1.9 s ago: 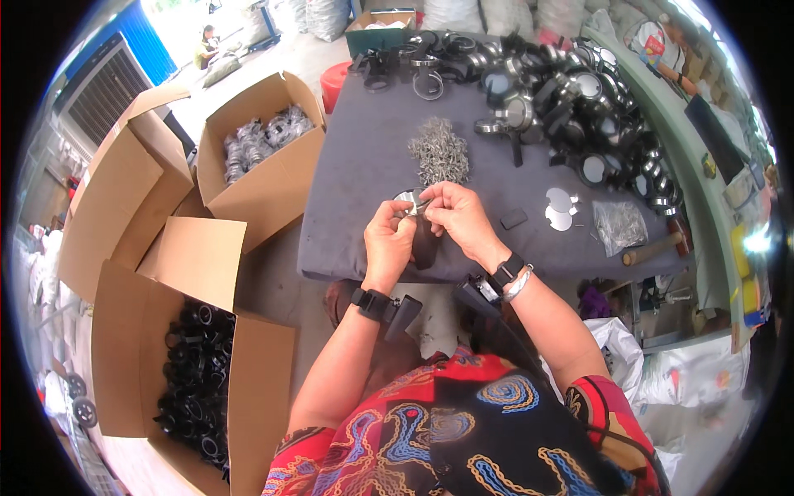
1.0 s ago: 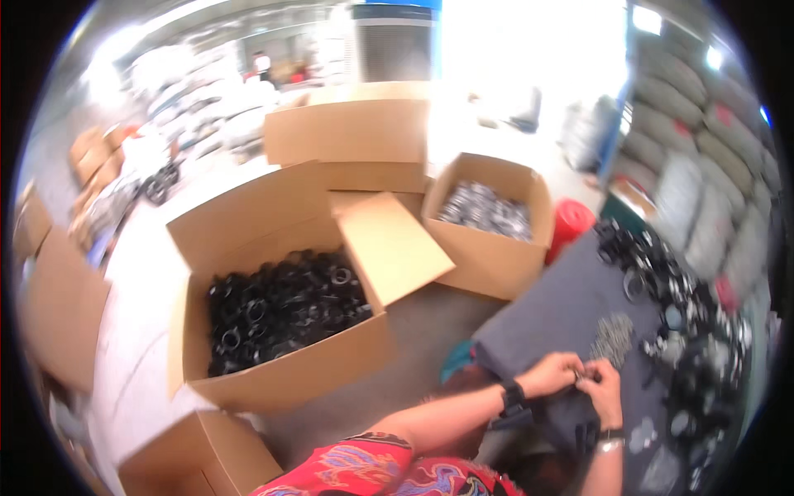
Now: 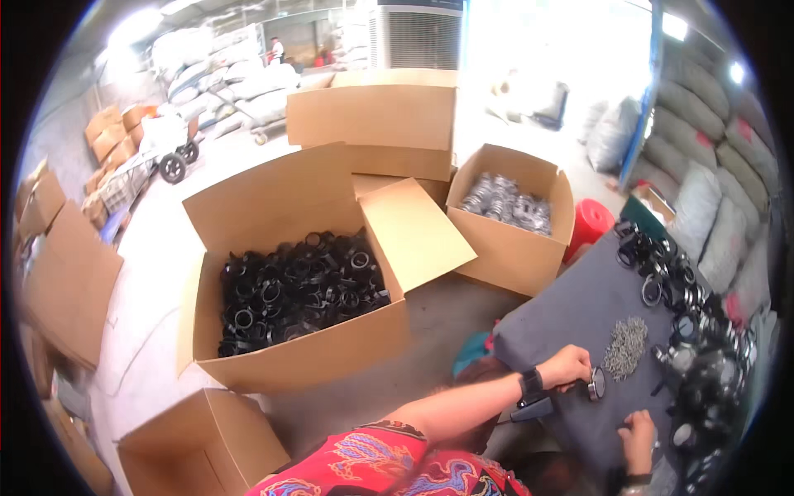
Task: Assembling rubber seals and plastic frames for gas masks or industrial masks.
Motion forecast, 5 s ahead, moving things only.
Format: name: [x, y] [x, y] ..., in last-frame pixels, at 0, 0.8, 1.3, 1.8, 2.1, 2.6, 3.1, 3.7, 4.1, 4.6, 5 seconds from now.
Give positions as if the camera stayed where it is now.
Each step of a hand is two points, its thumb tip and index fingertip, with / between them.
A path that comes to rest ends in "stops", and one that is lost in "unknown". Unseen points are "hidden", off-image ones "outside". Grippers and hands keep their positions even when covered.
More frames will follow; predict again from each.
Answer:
black handled frame with steel ring: [593, 383] [588, 369] [577, 364] [652, 363] [709, 317] hidden hidden hidden hidden hidden hidden
black handled frame with steel ring: hidden hidden hidden hidden [663, 284] [663, 284] [663, 284] [660, 267] [660, 275] [588, 337] [589, 339]
small flat dark tool: hidden [597, 375] [599, 363] [623, 420] stops
left hand: [588, 373]/[585, 373] [580, 369]/[579, 368] [575, 371]/[572, 361] [650, 351]/[639, 359] [708, 317]/[708, 305] [651, 286]/[663, 275] [629, 282]/[634, 285] [655, 275]/[652, 276] [660, 249]/[661, 250] [564, 328]/[570, 316] [565, 353]/[588, 329]
right hand: [622, 430]/[627, 421] [589, 381]/[596, 372] [587, 368]/[594, 362] [616, 423]/[621, 424] [614, 427]/[619, 429] [608, 431]/[615, 433] [609, 431]/[617, 431] [605, 418]/[610, 420] [616, 424]/[617, 428] [623, 423]/[625, 422] [622, 422]/[623, 420]

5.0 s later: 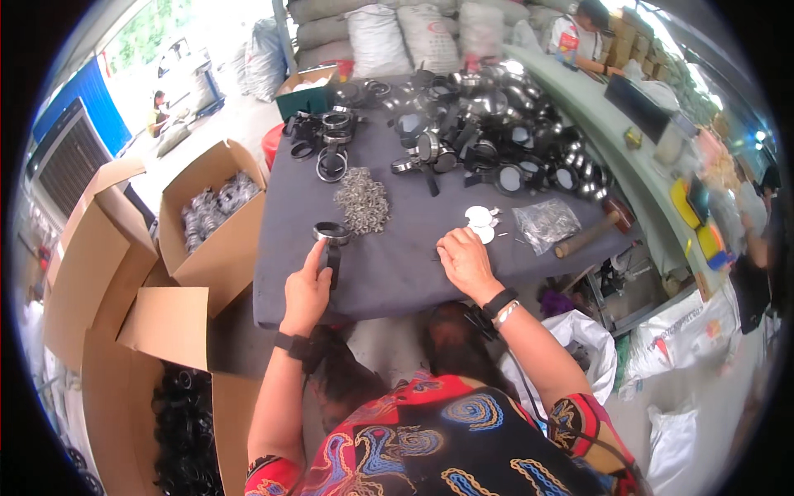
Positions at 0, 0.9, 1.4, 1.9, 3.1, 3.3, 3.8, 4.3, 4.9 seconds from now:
black handled frame with steel ring: [331, 241] [341, 252] stops
shiny metal disc with tab: [481, 232] [477, 235] [387, 243] [335, 244] stops
left hand: [327, 273]/[318, 238] [350, 266]/[340, 241] [353, 269]/[334, 239] [353, 274]/[327, 238] [341, 259]/[344, 249] stops
right hand: [446, 248]/[445, 246] [457, 260]/[454, 254] [411, 256]/[411, 251] [352, 246]/[352, 244] [396, 230]/[395, 228] [396, 224]/[395, 221] [399, 208]/[399, 207] [358, 219]/[360, 215] [361, 211]/[362, 210]

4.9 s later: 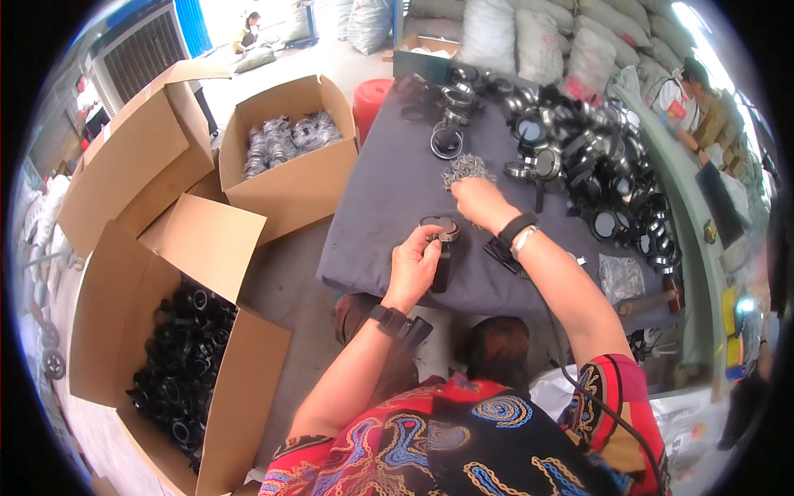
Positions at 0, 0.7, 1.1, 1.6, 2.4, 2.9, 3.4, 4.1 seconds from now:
black handled frame with steel ring: [440, 236] [442, 238] [444, 239] [434, 236] [443, 237] [438, 234] [446, 239] [459, 240]
shiny metal disc with tab: [440, 226] [441, 225] [439, 226] [437, 227] [444, 226] [440, 224] [450, 230] [461, 235]
left hand: [437, 240]/[442, 233] [438, 236]/[440, 229] [440, 241]/[443, 230] [431, 241]/[432, 231] [438, 241]/[439, 231] [431, 238]/[433, 229] [444, 243]/[445, 235] [454, 245]/[455, 234]
right hand: [462, 198]/[462, 198] [456, 240]/[458, 237] [453, 241]/[456, 238] [482, 246]/[481, 243] [456, 262]/[445, 245] [580, 262]/[580, 264] [585, 274]/[584, 272] [593, 275]/[590, 272]

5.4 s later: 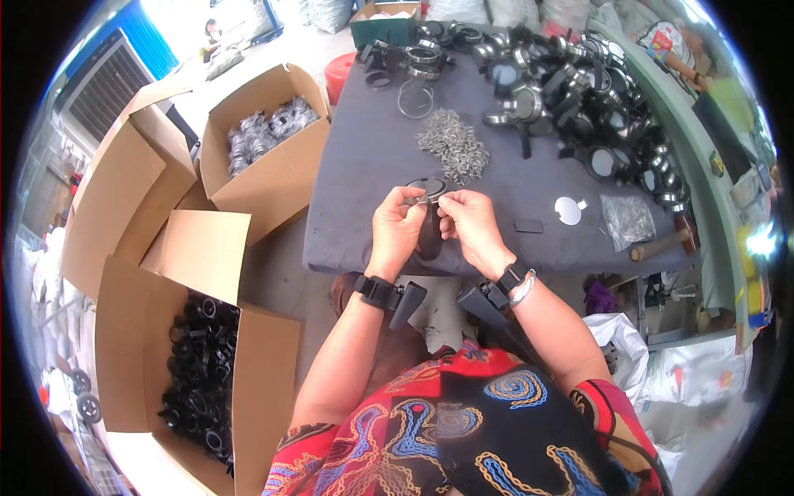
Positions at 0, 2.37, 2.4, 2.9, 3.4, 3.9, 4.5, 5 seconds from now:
black handled frame with steel ring: [428, 201] [428, 210] [425, 210] [436, 215] [519, 48] hidden hidden hidden
black handled frame with steel ring: hidden hidden hidden hidden hidden [416, 99] [411, 179] [422, 204]
small flat dark tool: [528, 226] [435, 204] [432, 204] [459, 192] [529, 215] [526, 214] [522, 216] [518, 218]
shiny metal disc with tab: [428, 188] hidden hidden [442, 209] [520, 46] hidden hidden hidden
left hand: [421, 203]/[423, 195] [421, 213]/[419, 214] [420, 215]/[418, 214] [417, 224]/[410, 219] [516, 57]/[496, 37] [420, 89]/[405, 90] [386, 178]/[384, 191] [423, 217]/[408, 187]
right hand: [440, 200]/[437, 203] [435, 215]/[433, 205] [434, 215]/[431, 205] [457, 203]/[461, 199] [524, 219]/[529, 214] [519, 224]/[522, 206] [513, 210]/[515, 199] [581, 207]/[582, 204]

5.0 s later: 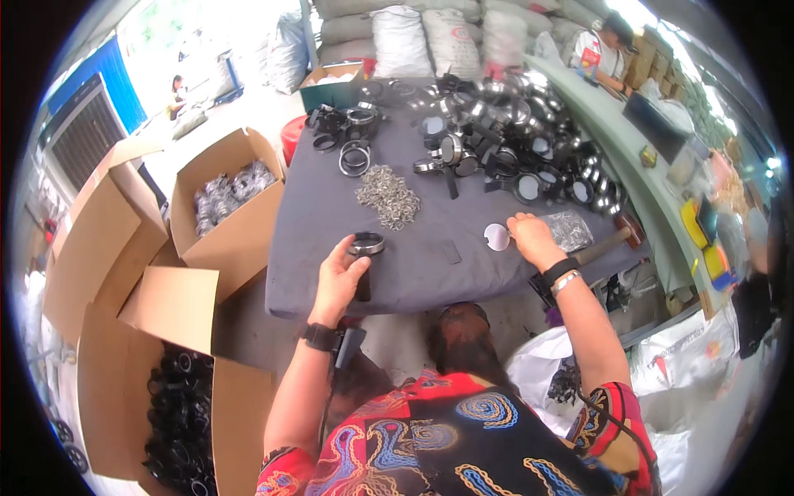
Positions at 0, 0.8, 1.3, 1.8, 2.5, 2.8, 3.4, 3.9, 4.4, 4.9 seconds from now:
shiny metal disc with tab: [496, 237] [377, 235] [357, 236] [353, 237] [360, 238] stops
left hand: [366, 260]/[352, 236] [376, 262]/[348, 232] [380, 262]/[356, 232] [382, 265]/[368, 238] [361, 253]/[362, 241] [361, 252]/[363, 243] [363, 251]/[364, 243] [366, 251]/[367, 244] [364, 250]/[366, 243] [357, 257]/[358, 244]
right hand: [515, 231]/[516, 229] [398, 237]/[398, 234] [373, 245]/[373, 241] [377, 248]/[374, 244] [390, 228]/[390, 225] [401, 219]/[397, 216] [403, 228]/[401, 226] [380, 249]/[378, 245] [376, 251]/[376, 245] [361, 255]/[362, 249]

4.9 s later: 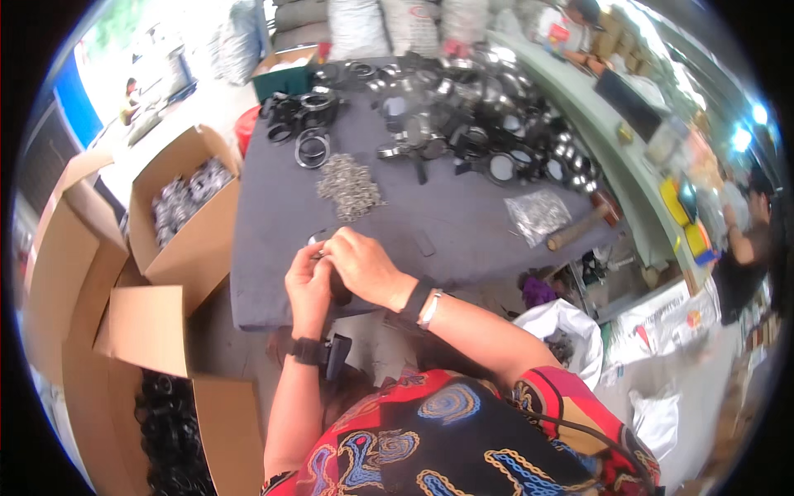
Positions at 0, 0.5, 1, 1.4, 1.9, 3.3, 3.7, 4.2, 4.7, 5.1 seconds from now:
black handled frame with steel ring: [324, 249] [333, 248] [341, 247] [338, 248] [339, 244] [331, 246] [322, 249] [325, 252] [340, 251] [340, 248]
small flat dark tool: [423, 242] [423, 242] [423, 242] [423, 242] [423, 242] [423, 242] [407, 244] [385, 247] [362, 251] [346, 249]
left hand: [326, 259]/[326, 244] [326, 258]/[328, 245] [334, 255]/[335, 242] [335, 255]/[336, 244] [332, 251]/[332, 238] [329, 251]/[331, 238] [314, 255]/[317, 242] [311, 254]/[313, 255] [330, 251]/[328, 251] [336, 258]/[335, 258]
right hand: [331, 257]/[331, 250] [499, 223]/[498, 222] [515, 231]/[515, 230] [517, 230]/[516, 228] [418, 238]/[416, 237] [341, 237]/[342, 229] [325, 256]/[330, 242] [408, 250]/[410, 241] [366, 258]/[362, 247] [349, 255]/[348, 243]

